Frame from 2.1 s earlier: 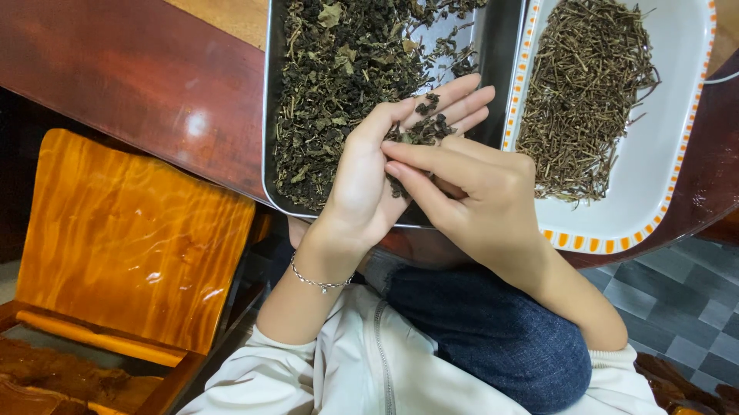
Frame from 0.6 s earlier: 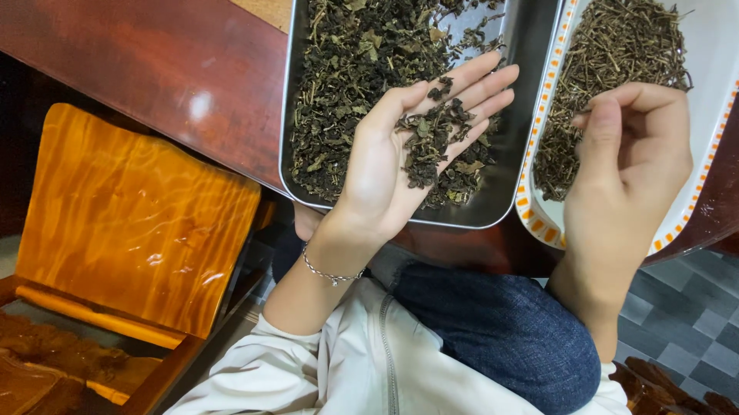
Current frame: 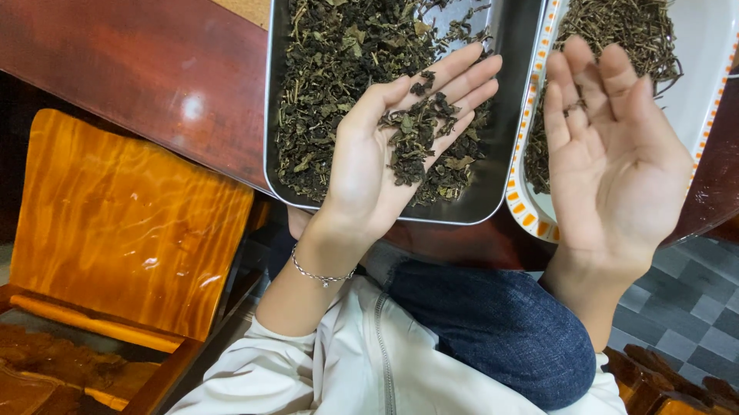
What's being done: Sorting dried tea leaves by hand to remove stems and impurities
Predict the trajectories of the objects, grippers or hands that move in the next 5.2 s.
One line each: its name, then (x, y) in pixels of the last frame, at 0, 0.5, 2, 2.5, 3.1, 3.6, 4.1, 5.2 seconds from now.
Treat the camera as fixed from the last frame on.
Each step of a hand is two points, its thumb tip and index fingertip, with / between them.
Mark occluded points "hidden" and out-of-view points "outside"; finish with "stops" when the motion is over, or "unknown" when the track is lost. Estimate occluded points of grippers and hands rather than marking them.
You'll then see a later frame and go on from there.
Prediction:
handful of dried tea leaves: (418, 130) (422, 132) (418, 130) (422, 133) (422, 132) (420, 128) (396, 118) (433, 143)
left hand: (409, 80)/(477, 51) (413, 81)/(482, 52) (410, 80)/(479, 53) (416, 83)/(486, 58) (409, 79)/(480, 50) (402, 78)/(471, 45) (366, 70)/(429, 23) (450, 131)/(487, 56)
right hand: (643, 85)/(609, 55) (532, 111)/(535, 111) (465, 118)/(447, 116) (432, 136)/(435, 136) (474, 118)/(485, 116) (485, 145)/(468, 139) (400, 178)/(405, 174) (473, 109)/(472, 103)

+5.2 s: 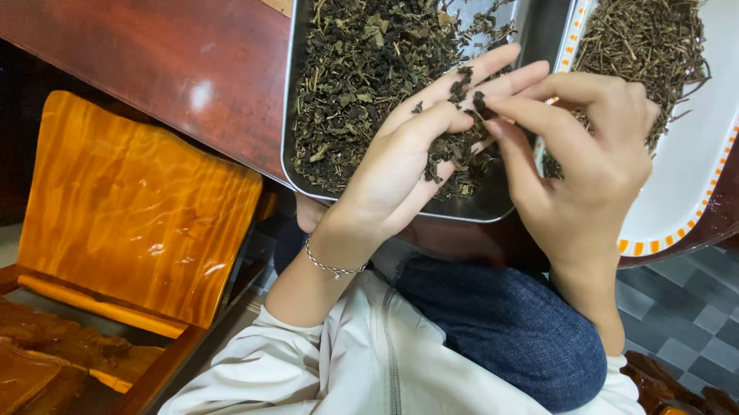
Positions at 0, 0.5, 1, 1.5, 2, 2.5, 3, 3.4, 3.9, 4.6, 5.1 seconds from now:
left hand: (475, 126)/(516, 50) (465, 136)/(520, 56) (460, 133)/(520, 56) (461, 128)/(523, 56) (462, 126)/(523, 55) (458, 127)/(523, 52) (455, 122)/(521, 47) (457, 122)/(526, 54) (460, 126)/(531, 58) (460, 129)/(534, 64) (462, 125)/(534, 79)
right hand: (499, 105)/(499, 98) (496, 107)/(492, 110) (477, 116)/(480, 116) (516, 120)/(514, 124) (522, 114)/(519, 119) (509, 117)/(503, 120) (583, 86)/(569, 97) (521, 106)/(522, 107) (462, 135)/(468, 135) (485, 123)/(496, 124) (469, 128)/(479, 131)

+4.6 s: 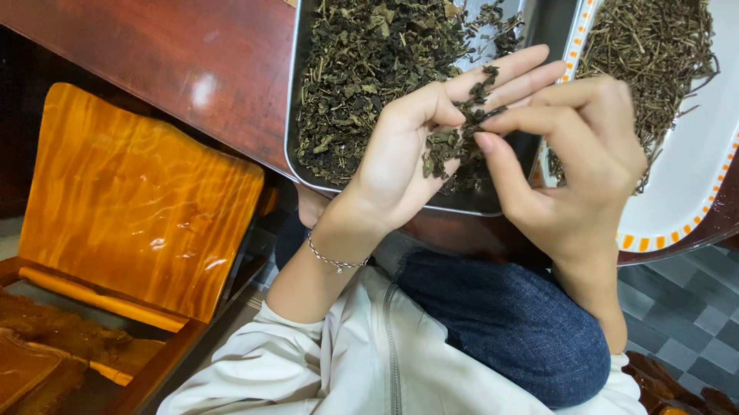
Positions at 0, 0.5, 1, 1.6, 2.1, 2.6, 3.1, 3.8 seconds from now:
handful of dried tea leaves: (458, 133) (460, 144) (466, 131) (459, 145) (462, 150) (460, 130) (450, 122) (455, 116)
left hand: (466, 118)/(542, 54) (468, 116)/(541, 70) (461, 70)/(540, 48) (470, 64)/(540, 58) (472, 65)/(539, 60) (451, 60)/(525, 44) (432, 55)/(503, 43) (433, 51)/(509, 42)
right hand: (491, 114)/(502, 115) (475, 119)/(485, 122) (583, 84)/(589, 88) (482, 112)/(480, 108) (484, 111)/(490, 110) (626, 77)/(627, 99) (433, 157)/(444, 148) (479, 123)/(477, 135)

